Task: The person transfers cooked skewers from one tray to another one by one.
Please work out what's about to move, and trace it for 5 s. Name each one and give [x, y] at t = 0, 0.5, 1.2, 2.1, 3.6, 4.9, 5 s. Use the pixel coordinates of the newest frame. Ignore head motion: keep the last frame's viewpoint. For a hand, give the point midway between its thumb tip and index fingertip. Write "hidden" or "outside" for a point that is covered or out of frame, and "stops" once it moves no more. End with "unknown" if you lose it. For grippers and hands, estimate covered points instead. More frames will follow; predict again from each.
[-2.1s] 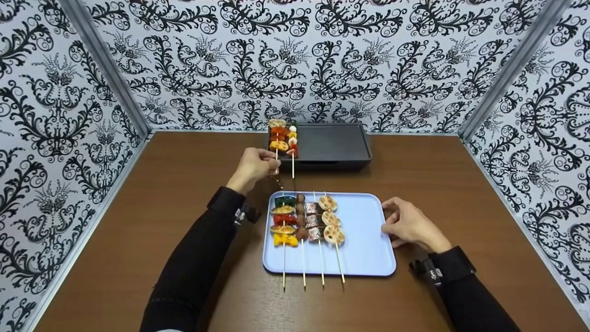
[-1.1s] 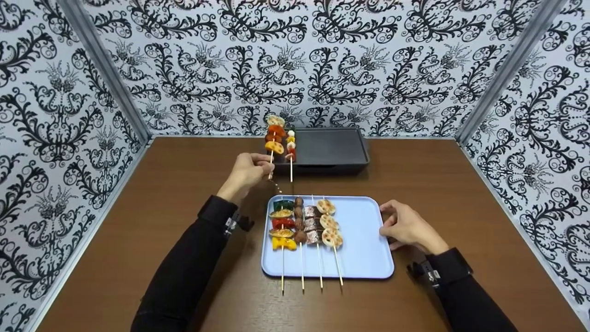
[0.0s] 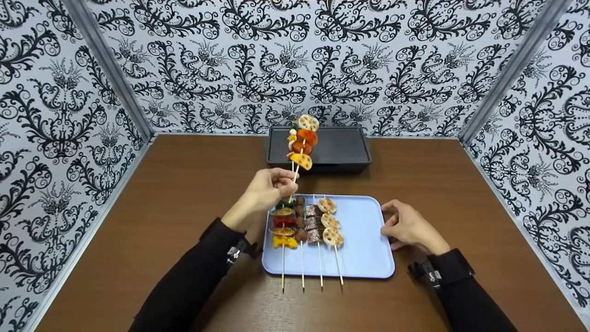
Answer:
skewer with lotus root and orange slices: [302, 148] [313, 161] [329, 178] [343, 200] [347, 222] stops
left hand: [298, 185] [307, 200] [322, 218] [343, 240] [352, 262] [360, 268] [360, 269]

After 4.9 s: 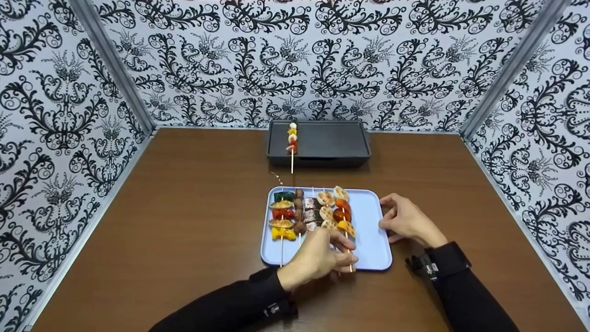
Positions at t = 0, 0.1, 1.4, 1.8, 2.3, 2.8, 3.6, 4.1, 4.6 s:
left hand: [357, 260] [357, 260] [337, 225] [320, 204] [300, 181] [288, 164] [293, 163] stops

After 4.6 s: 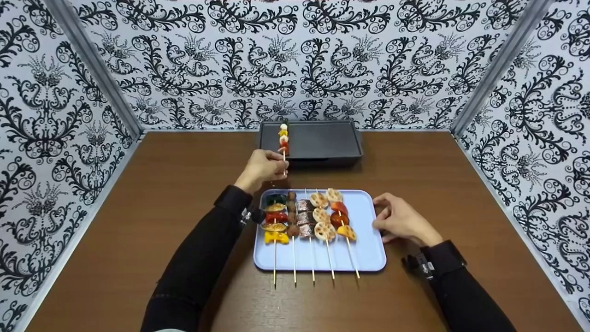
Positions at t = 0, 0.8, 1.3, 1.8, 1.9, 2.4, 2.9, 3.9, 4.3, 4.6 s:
skewer with white balls and peppers: [284, 141] [287, 141] [290, 142] [302, 147] [304, 149] [314, 162] [332, 175] [349, 198] [354, 205] [356, 213]
left hand: [288, 165] [288, 164] [293, 167] [305, 176] [306, 178] [317, 193] [333, 208] [351, 236] [357, 244] [362, 251]

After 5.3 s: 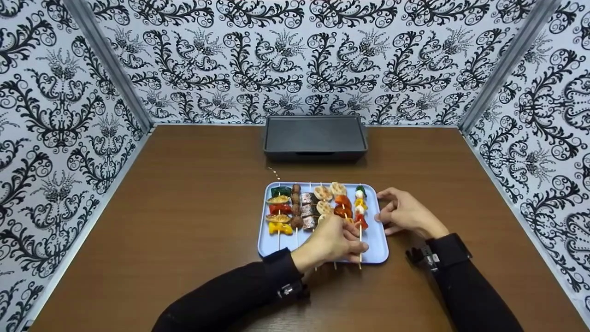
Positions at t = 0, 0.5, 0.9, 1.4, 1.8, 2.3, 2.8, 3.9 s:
left hand: [368, 247] [369, 248] [364, 244] [354, 230] [344, 222] [321, 207] [297, 193] [253, 179]

